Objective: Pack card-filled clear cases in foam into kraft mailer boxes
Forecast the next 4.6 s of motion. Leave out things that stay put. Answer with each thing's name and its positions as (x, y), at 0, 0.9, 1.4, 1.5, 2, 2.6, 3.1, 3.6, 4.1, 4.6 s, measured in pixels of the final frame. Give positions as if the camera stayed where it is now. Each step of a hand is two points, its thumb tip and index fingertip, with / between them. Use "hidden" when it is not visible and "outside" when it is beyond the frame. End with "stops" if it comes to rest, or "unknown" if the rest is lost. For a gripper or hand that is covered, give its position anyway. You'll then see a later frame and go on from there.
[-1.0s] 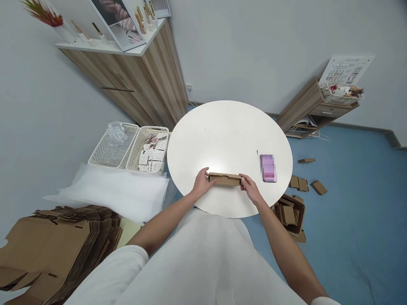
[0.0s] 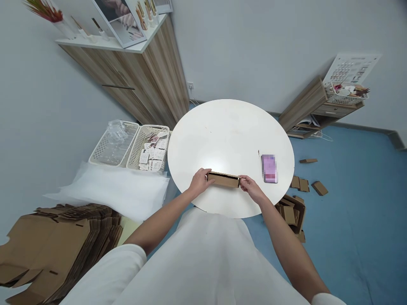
kraft mailer box: (223, 180) (224, 180) (227, 182) (228, 183) (230, 187) (224, 187) (263, 205) (306, 223) (291, 216) (291, 216)
left hand: (214, 180)/(212, 171) (211, 180)/(208, 170) (211, 183)/(211, 178) (211, 185)/(211, 179) (210, 193)/(210, 185) (212, 189)/(213, 182) (283, 209)/(284, 197) (337, 228)/(335, 216) (334, 235)/(337, 222) (255, 193)/(253, 183)
right hand: (241, 180)/(238, 178) (238, 182)/(238, 178) (237, 185)/(239, 182) (237, 187)/(238, 184) (232, 198)/(235, 196) (236, 195)/(239, 190) (305, 226)/(305, 223) (349, 249)/(351, 251) (342, 249)/(347, 251) (281, 201)/(281, 192)

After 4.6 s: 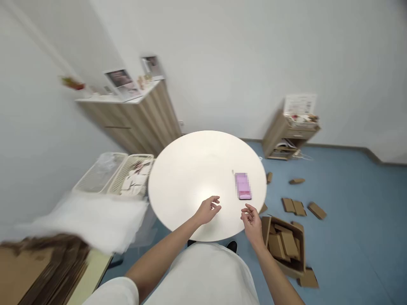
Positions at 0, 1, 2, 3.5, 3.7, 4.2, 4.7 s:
white card with pink press-on nails: hidden hidden (122, 185) (163, 189) (177, 193) (190, 201) (190, 202)
left hand: (220, 208)/(219, 199) (127, 225)/(129, 220) (117, 186)/(122, 185) (159, 195)/(161, 191) (177, 199)/(181, 196) (185, 200)/(191, 200) (186, 211)/(187, 193)
right hand: (243, 214)/(246, 206) (151, 211)/(152, 209) (130, 186)/(130, 182) (166, 195)/(170, 193) (176, 205)/(176, 200) (194, 213)/(200, 194) (192, 211)/(199, 194)

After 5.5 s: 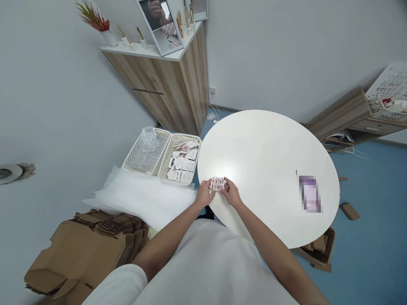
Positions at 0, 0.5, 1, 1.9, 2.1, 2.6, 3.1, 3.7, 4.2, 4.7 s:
white card with pink press-on nails: (218, 184) (212, 180) (210, 180) (211, 173) stops
clear hinged plastic case: hidden hidden hidden hidden hidden hidden hidden hidden (150, 149) (144, 158)
left hand: (214, 192)/(213, 179) (208, 189)/(206, 176) (207, 191)/(205, 177) (207, 186)/(204, 173) (206, 187)/(203, 174) (192, 206)/(191, 196) (159, 210)/(157, 201) (146, 169)/(142, 162) (148, 156)/(142, 147) (143, 166)/(139, 155)
right hand: (222, 190)/(224, 178) (215, 187)/(218, 175) (212, 189)/(218, 180) (211, 187)/(217, 176) (213, 190)/(218, 178) (216, 201)/(216, 194) (170, 206)/(171, 197) (157, 165)/(158, 158) (151, 155)/(157, 145) (148, 164)/(153, 151)

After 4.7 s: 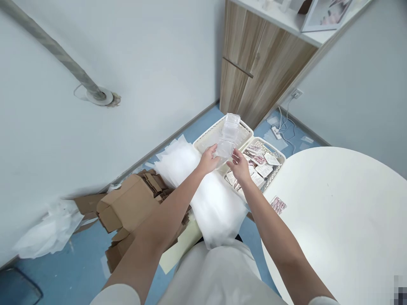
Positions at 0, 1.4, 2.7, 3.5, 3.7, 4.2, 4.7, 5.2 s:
clear hinged plastic case: (224, 150) outside outside outside outside outside outside outside
left hand: (219, 158)/(218, 144) outside/(336, 301) outside/(365, 298) outside/(370, 299) outside/(375, 304) outside/(371, 300) outside/(370, 294) outside/(345, 291)
right hand: (227, 161)/(234, 147) outside outside outside outside outside outside outside

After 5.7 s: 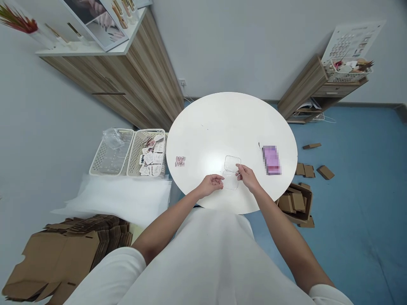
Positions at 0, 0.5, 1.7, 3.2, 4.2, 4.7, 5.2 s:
white card with pink press-on nails: (180, 161) (180, 161) (180, 161) (181, 162) (191, 167) (227, 179) (231, 175)
left hand: (224, 187)/(224, 181) (225, 187)/(224, 181) (225, 185)/(224, 176) (176, 168)/(179, 158) (188, 175)/(189, 162) (223, 188)/(223, 174) (226, 183)/(227, 170)
right hand: (240, 166)/(235, 167) (238, 184)/(238, 176) (236, 183)/(236, 175) (186, 168)/(188, 157) (196, 175)/(198, 161) (232, 188)/(232, 174) (235, 183)/(235, 170)

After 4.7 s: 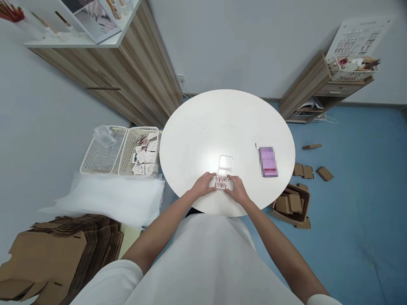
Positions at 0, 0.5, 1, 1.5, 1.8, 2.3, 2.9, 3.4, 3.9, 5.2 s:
white card with pink press-on nails: (221, 181) (225, 176) (224, 176) (224, 176) (223, 176) (215, 182) (219, 187) (221, 185) (224, 181) (209, 174)
clear hinged plastic case: (225, 169) (225, 169) (225, 169) (225, 173) (223, 173) (217, 178) (221, 182) (222, 182) (224, 179) (210, 173)
left hand: (216, 190)/(217, 175) (220, 184)/(222, 171) (219, 183)/(222, 171) (219, 184)/(218, 172) (219, 182)/(219, 178) (210, 182)/(211, 178) (213, 185)/(214, 180) (215, 184)/(216, 177) (218, 183)/(217, 176) (205, 180)/(203, 172)
right hand: (225, 190)/(226, 176) (230, 185)/(230, 171) (230, 184)/(230, 171) (230, 184)/(234, 171) (230, 183)/(230, 173) (224, 187)/(226, 177) (229, 175)/(227, 170) (231, 178)/(229, 174) (234, 177)/(231, 171) (216, 178)/(220, 174)

